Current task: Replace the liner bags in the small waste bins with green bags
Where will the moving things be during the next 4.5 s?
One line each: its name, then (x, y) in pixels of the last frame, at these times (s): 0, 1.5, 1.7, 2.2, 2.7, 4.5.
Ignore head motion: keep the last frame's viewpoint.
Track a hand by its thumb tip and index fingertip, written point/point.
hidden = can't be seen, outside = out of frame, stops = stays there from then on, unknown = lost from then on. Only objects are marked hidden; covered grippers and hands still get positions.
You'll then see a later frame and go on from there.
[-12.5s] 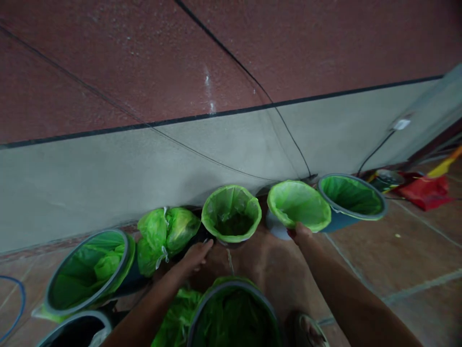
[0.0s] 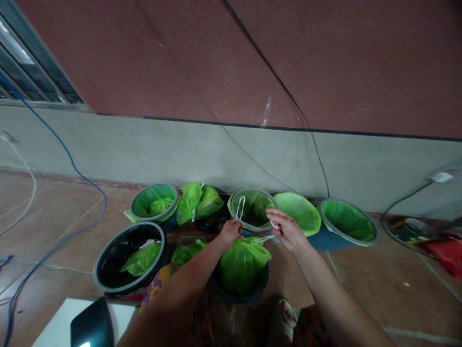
left hand: (242, 222)/(242, 228) (251, 230)/(250, 239) (250, 238)/(251, 239) stops

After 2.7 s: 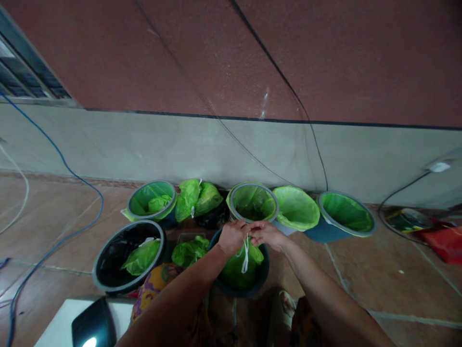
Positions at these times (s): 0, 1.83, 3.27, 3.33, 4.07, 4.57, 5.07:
right hand: (247, 235)/(248, 233) (250, 226)/(259, 235) (256, 233)/(254, 237) (256, 230)/(254, 235) (249, 235)/(249, 237) (244, 237)/(245, 235) (256, 236)/(248, 236)

